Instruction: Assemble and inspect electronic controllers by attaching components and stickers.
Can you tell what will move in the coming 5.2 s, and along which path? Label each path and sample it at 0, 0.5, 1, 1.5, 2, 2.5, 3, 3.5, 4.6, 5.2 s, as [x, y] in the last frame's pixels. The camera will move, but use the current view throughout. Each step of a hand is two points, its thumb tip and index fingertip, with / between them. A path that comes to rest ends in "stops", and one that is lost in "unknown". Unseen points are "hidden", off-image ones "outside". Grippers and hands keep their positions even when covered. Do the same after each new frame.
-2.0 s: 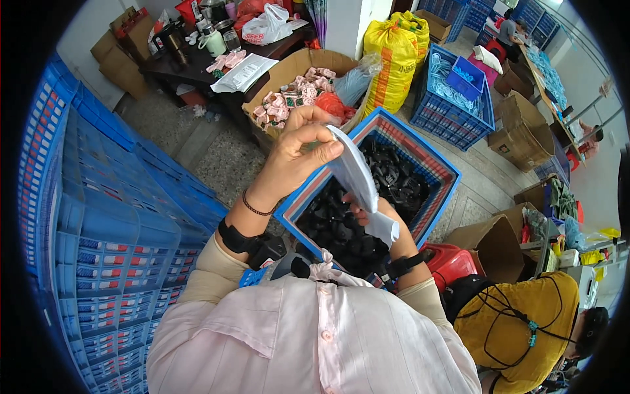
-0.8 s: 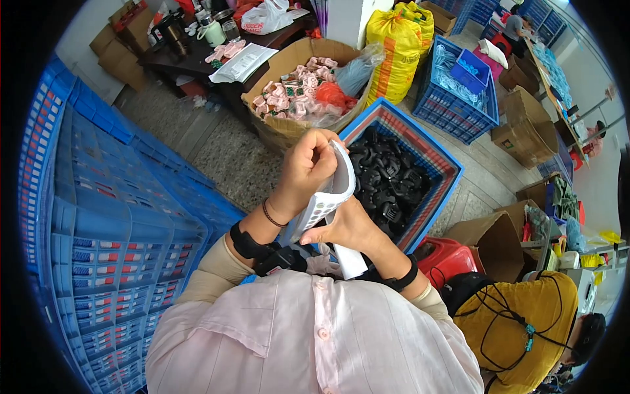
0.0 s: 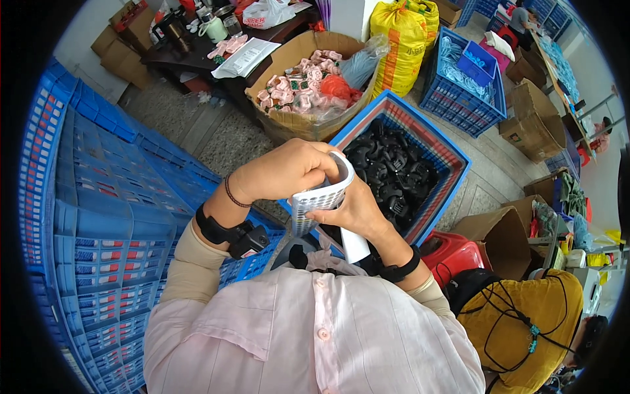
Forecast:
stack of sticker sheets: [319, 197] [333, 184] [320, 183] [327, 166] [344, 139] [333, 143] [327, 167] [334, 193] [366, 201] [361, 200]
folded white backing paper: [354, 245] [354, 236] [361, 232] [365, 226] [371, 205] [353, 210] [349, 217] [384, 245] [451, 202] [449, 198]
left hand: [321, 174]/[333, 175] [318, 190]/[307, 195] [324, 169]/[321, 165] [334, 137]/[329, 140] [350, 116]/[347, 122] [345, 122]/[336, 127] [335, 150]/[341, 122] [314, 227]/[330, 169] [344, 204]/[357, 191] [346, 192]/[360, 184]
right hand: [313, 215]/[326, 158] [317, 201]/[335, 166] [324, 197]/[345, 155] [332, 196]/[355, 154] [325, 175]/[380, 94] [320, 168]/[363, 100] [317, 177]/[355, 110] [339, 217]/[364, 125] [410, 175]/[416, 166] [420, 166]/[422, 152]

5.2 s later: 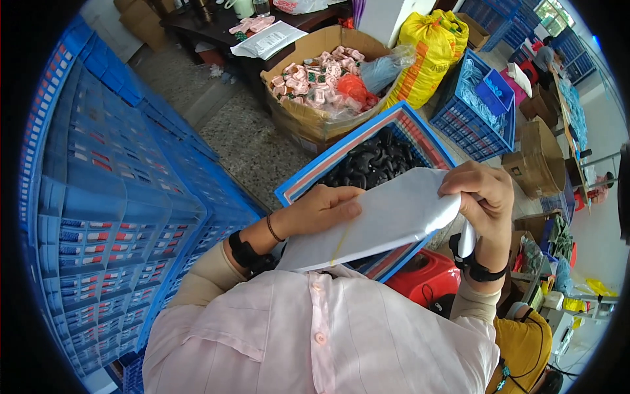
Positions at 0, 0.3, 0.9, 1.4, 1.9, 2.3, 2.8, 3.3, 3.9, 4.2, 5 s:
stack of sticker sheets: [374, 219] [350, 219] [318, 212] [254, 122] [217, 66] [265, 38] stops
holographic dot sticker sheet: hidden [425, 187] [490, 151] [438, 146] [399, 174] [370, 196] [355, 201] [350, 192] [378, 263] [371, 318] outside
folded white backing paper: [467, 238] [468, 222] [534, 200] [479, 203] [436, 217] [403, 231] [386, 236] [376, 238] [371, 312] [334, 370] outside
left hand: [358, 206]/[371, 199] [343, 207]/[361, 206] [319, 208]/[341, 214] [251, 128]/[258, 125] [212, 73]/[205, 72] [254, 47]/[255, 38] [274, 60]/[261, 53] [342, 114]/[344, 112] [396, 245]/[398, 245] [388, 304]/[391, 300] outside
right hand: [446, 202]/[450, 188] [457, 165]/[458, 162] [561, 142]/[555, 142] [496, 147]/[491, 152] [446, 175]/[442, 181] [411, 196]/[409, 201] [395, 201]/[393, 206] [386, 198]/[384, 204] [409, 286]/[410, 281] [375, 345]/[378, 334] outside

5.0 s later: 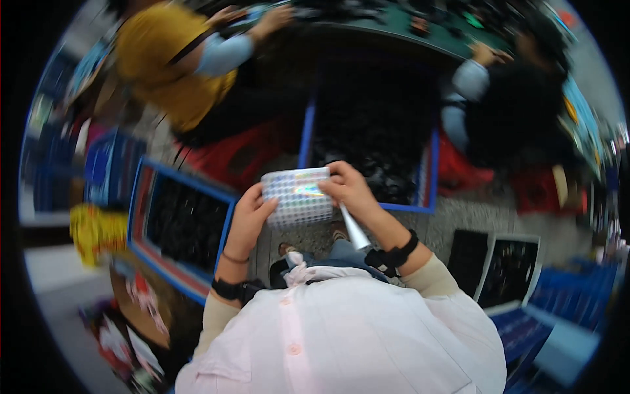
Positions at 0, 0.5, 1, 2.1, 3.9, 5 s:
holographic dot sticker sheet: [296, 195] [311, 190] [386, 230] [439, 260] [463, 212] [430, 205]
folded white backing paper: [354, 230] [378, 278] [407, 239] [459, 241] [486, 390] hidden
left hand: [276, 200]/[276, 184] [292, 182]/[294, 156] [399, 216]/[403, 213] [458, 227]/[451, 234] [467, 200]/[467, 197] [426, 185]/[429, 177]
right hand: [321, 183]/[323, 175] [379, 246]/[375, 247] [431, 197]/[433, 195] [472, 250]/[478, 242] [483, 389]/[483, 389] [444, 222]/[442, 206]

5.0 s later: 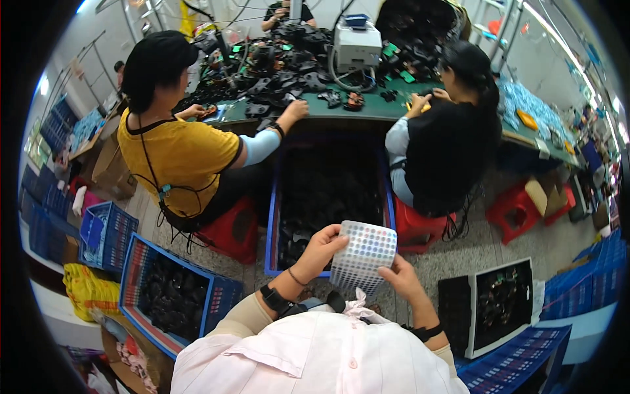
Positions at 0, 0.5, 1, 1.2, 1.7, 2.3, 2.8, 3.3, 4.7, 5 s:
holographic dot sticker sheet: [362, 256] [304, 244] [295, 231] [283, 232] [297, 285] [315, 280] [308, 248] [266, 242] [313, 218] [310, 216]
black game controller: hidden hidden hidden hidden hidden [344, 224] [321, 196] [287, 186] [346, 170] [344, 170]
left hand: [349, 239]/[353, 232] [279, 224]/[288, 222] [273, 215]/[280, 210] [263, 223]/[269, 219] [279, 273]/[283, 269] [312, 257]/[313, 257] [315, 207]/[310, 203] [279, 194]/[274, 190] [337, 180]/[332, 170] [333, 178]/[330, 170]
right hand: [381, 269]/[380, 256] [324, 248]/[321, 243] [348, 238]/[346, 235] [382, 230]/[381, 228] [377, 212]/[384, 205] [350, 219]/[350, 213] [338, 192]/[334, 186] [297, 186]/[304, 178] [349, 178]/[366, 166] [347, 178]/[362, 164]

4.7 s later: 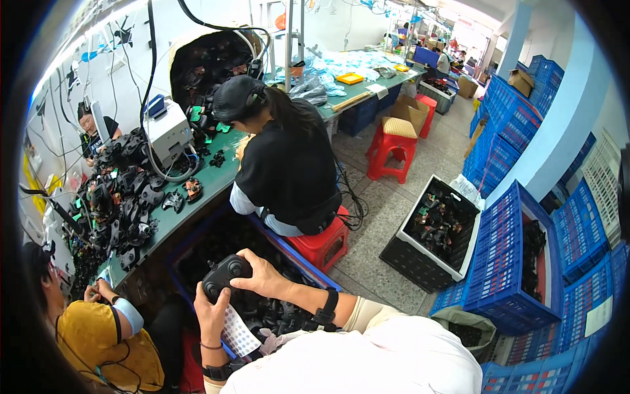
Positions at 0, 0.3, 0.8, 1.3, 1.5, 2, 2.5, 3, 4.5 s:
holographic dot sticker sheet: [239, 333] [236, 334] [236, 336] [234, 341] [236, 342] [233, 342] [232, 346] [231, 345] [233, 349]
black game controller: [225, 276] [224, 278] [221, 278] [215, 284] [218, 285] [213, 286] [211, 289] [211, 289] [212, 295]
left hand: [226, 290]/[216, 284] [222, 292]/[214, 286] [222, 290]/[210, 285] [216, 296]/[204, 294] [218, 296]/[207, 295] [214, 298]/[203, 299] [213, 301]/[201, 303] stops
right hand: [233, 282]/[237, 258] [231, 285]/[232, 260] [232, 281]/[229, 260] [224, 286]/[224, 267] [226, 286]/[224, 267] [225, 286]/[221, 269] [222, 290]/[219, 272] [220, 291]/[218, 274] [221, 295]/[216, 280]

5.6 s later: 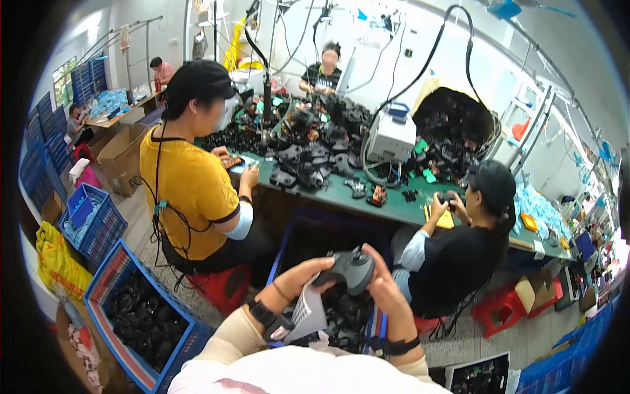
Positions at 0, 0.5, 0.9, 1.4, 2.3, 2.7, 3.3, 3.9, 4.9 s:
holographic dot sticker sheet: [307, 310] [363, 301] [380, 307] [380, 305] [336, 303] [328, 304] [329, 311] [325, 307] [329, 311]
black game controller: [346, 271] [418, 278] [428, 292] [427, 289] [398, 275] [382, 265] [375, 268] [365, 265] [369, 273]
left hand: [330, 259]/[341, 263] [390, 282]/[391, 247] [402, 295]/[420, 279] [402, 292]/[419, 277] [371, 260]/[379, 263] [359, 266]/[359, 263] [362, 276]/[355, 263] [358, 270]/[348, 260] [364, 281]/[350, 266]
right hand: [371, 281]/[364, 248] [392, 278]/[456, 240] [401, 290]/[472, 254] [401, 293]/[464, 252] [386, 299]/[415, 246] [396, 283]/[406, 250] [383, 278]/[389, 264] [374, 279]/[383, 258] [370, 275]/[388, 266]

